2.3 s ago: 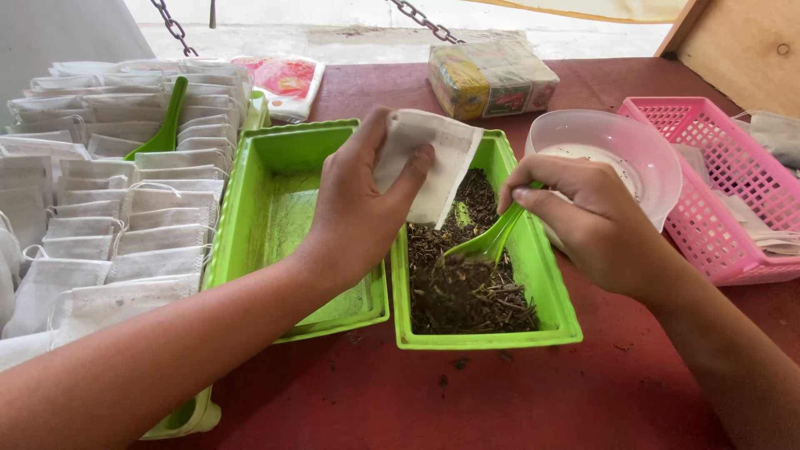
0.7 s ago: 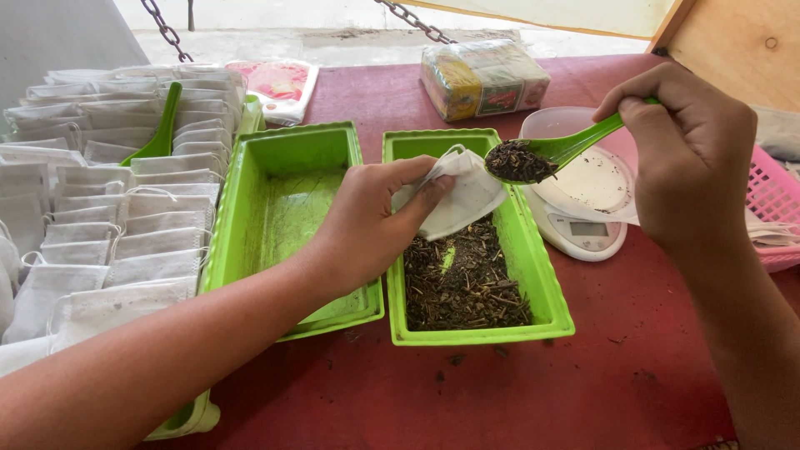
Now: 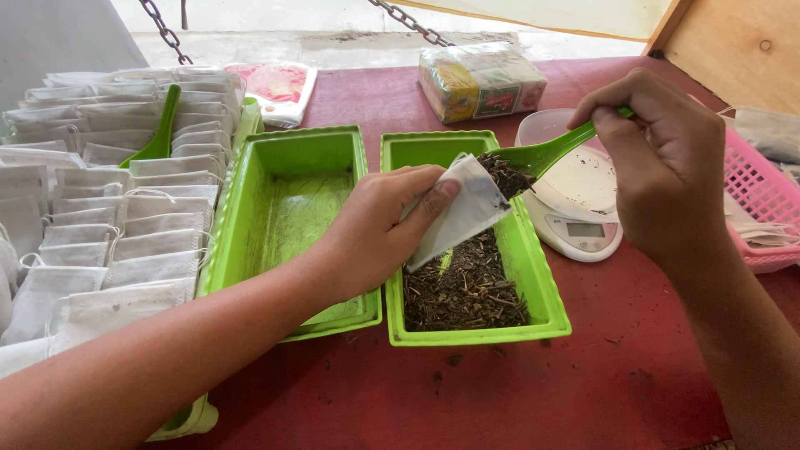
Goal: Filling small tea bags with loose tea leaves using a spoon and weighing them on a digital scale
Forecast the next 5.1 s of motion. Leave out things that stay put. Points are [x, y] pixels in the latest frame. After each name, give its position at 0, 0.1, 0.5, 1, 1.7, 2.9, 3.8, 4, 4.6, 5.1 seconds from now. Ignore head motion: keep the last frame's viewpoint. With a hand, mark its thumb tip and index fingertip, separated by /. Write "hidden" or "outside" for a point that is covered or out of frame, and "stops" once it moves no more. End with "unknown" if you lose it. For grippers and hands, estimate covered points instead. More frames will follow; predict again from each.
white drawstring tea bag: [460, 207] [456, 203] [454, 219] [447, 190] [439, 192] [475, 186] [455, 143] [469, 124] [483, 150] [486, 138]
green plastic spoon: [540, 156] [539, 156] [523, 154] [471, 153] [495, 202] [460, 247] stops
left hand: [456, 187]/[431, 217] [453, 182]/[424, 213] [463, 195]/[454, 199] [459, 195]/[458, 145] [443, 170]/[436, 184] [468, 219]/[478, 201] [462, 203]/[469, 206] [458, 190]/[469, 175] [465, 191]/[466, 175] [470, 198]/[459, 174]
right hand: [604, 115]/[577, 131] [607, 112]/[575, 122] [588, 116]/[559, 125] [514, 153]/[522, 132] [537, 175]/[526, 179] [500, 180]/[529, 184] [484, 187]/[485, 183] [493, 179]/[493, 179] [490, 186]/[479, 143] [487, 199]/[491, 142]

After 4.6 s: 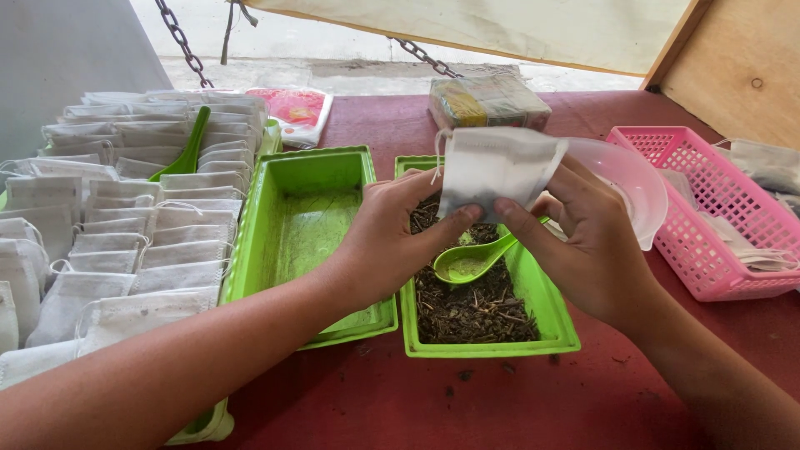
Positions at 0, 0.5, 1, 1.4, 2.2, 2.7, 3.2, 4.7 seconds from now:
white drawstring tea bag: [495, 172] [498, 161] [501, 176] [492, 188] [487, 198] [492, 202] [492, 217] [490, 204]
left hand: [477, 210]/[479, 195] [482, 216]/[472, 194] [474, 204]/[477, 192] [466, 195]/[480, 184] [468, 202]/[462, 195] [478, 211]/[476, 202] [459, 236]/[466, 220] [440, 203]/[462, 194]
right hand: [501, 205]/[491, 166] [497, 217]/[502, 165] [497, 214]/[495, 160] [507, 203]/[494, 175] [506, 205]/[492, 189] [500, 212]/[498, 201] [488, 221]/[488, 214] [500, 205]/[510, 205]

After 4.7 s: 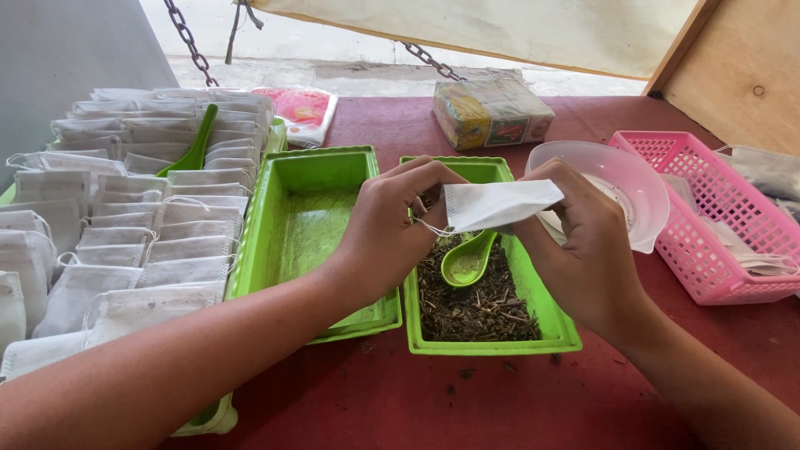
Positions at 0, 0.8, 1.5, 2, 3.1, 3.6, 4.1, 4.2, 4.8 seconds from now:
white drawstring tea bag: [498, 204] [494, 207] [543, 166] [615, 155] [595, 177] stops
left hand: [448, 202]/[470, 194] [474, 204]/[442, 217] [532, 177]/[511, 194] [591, 160]/[590, 155] [590, 108]/[568, 153] [588, 111]/[571, 153] [591, 112]/[563, 137] [589, 109]/[564, 136] [579, 110]/[566, 143]
right hand: [507, 205]/[518, 205] [508, 210]/[518, 223] [558, 180]/[597, 142] [641, 155]/[627, 151] [644, 161]/[652, 157] [633, 163]/[641, 160] [630, 158]/[640, 158] [629, 153]/[638, 157] [651, 117]/[658, 134]

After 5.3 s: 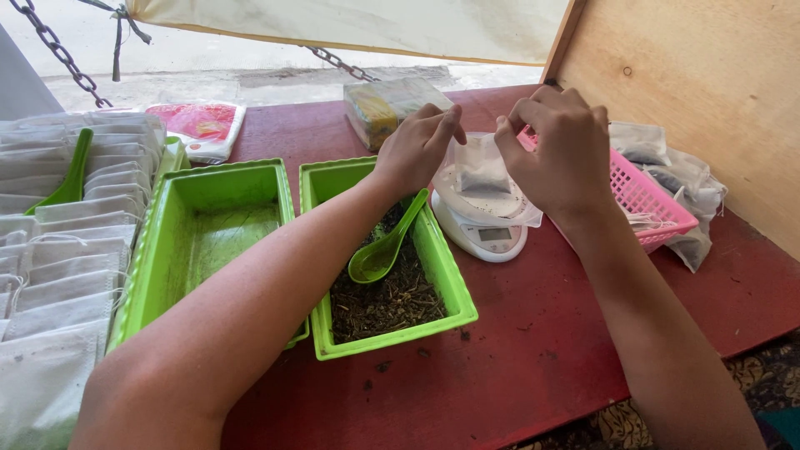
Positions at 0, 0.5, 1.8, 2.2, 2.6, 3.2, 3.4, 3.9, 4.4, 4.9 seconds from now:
white drawstring tea bag: [480, 166] [480, 166] [480, 166] [480, 166] [479, 165] [491, 141] [490, 118] [275, 199] outside outside
left hand: [458, 107]/[467, 145] [459, 106]/[470, 146] [458, 104]/[470, 138] [457, 107]/[463, 150] [466, 112]/[463, 167] [495, 115]/[469, 121] [488, 119]/[474, 123] [245, 197]/[262, 200] outside outside
right hand: [503, 121]/[511, 136] [497, 128]/[500, 130] [492, 140]/[498, 140] [492, 167]/[496, 162] [496, 169]/[500, 175] [520, 138]/[508, 135] [518, 118]/[515, 101] [307, 214]/[300, 195] outside outside

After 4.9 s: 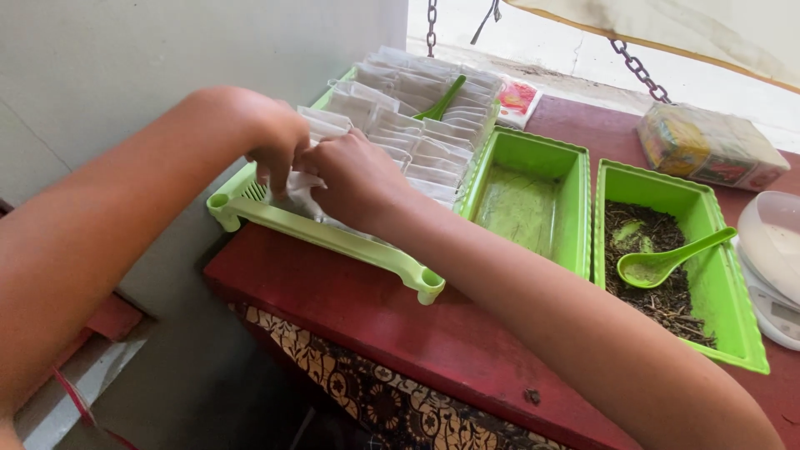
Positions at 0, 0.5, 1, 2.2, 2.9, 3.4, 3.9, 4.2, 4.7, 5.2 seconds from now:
white drawstring tea bag: hidden hidden hidden outside [702, 195] [674, 206] [666, 205] [663, 207] [663, 213] [698, 205]
left hand: [275, 201]/[290, 175] [299, 85]/[312, 88] outside outside [670, 191]/[675, 185] [695, 192]/[700, 169] [682, 209]/[662, 198] [680, 226]/[677, 197] [690, 211]/[713, 200] [699, 229]/[701, 201]
right hand: [317, 187]/[306, 177] [578, 121]/[579, 104] outside outside [693, 219]/[714, 196] [704, 215]/[718, 209] [710, 218]/[707, 209] [711, 218]/[697, 218] [713, 215]/[689, 221] [782, 201]/[749, 205]

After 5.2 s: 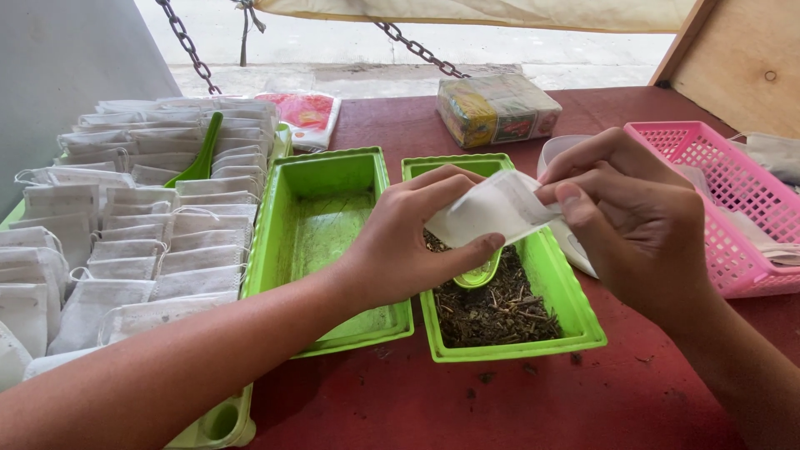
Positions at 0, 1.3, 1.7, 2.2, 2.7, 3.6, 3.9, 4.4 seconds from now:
green plastic spoon: [480, 270] [480, 270] [480, 270] [472, 218] [465, 224] [487, 272] [489, 274] [494, 265]
white drawstring tea bag: [492, 211] [481, 214] [462, 194] [446, 180] stops
left hand: [502, 240]/[495, 204] [494, 237]/[503, 193] [469, 210]/[482, 173] [452, 196]/[460, 168] [449, 196]/[460, 168] [466, 196]/[464, 173] [465, 191]/[463, 175] [460, 188]/[462, 174]
right hand: [559, 185]/[536, 195] [549, 202]/[533, 191] [510, 245]/[501, 218] [516, 220]/[520, 208] [499, 235]/[486, 219] [505, 241]/[490, 242] [503, 235]/[492, 232] [511, 225]/[502, 217]

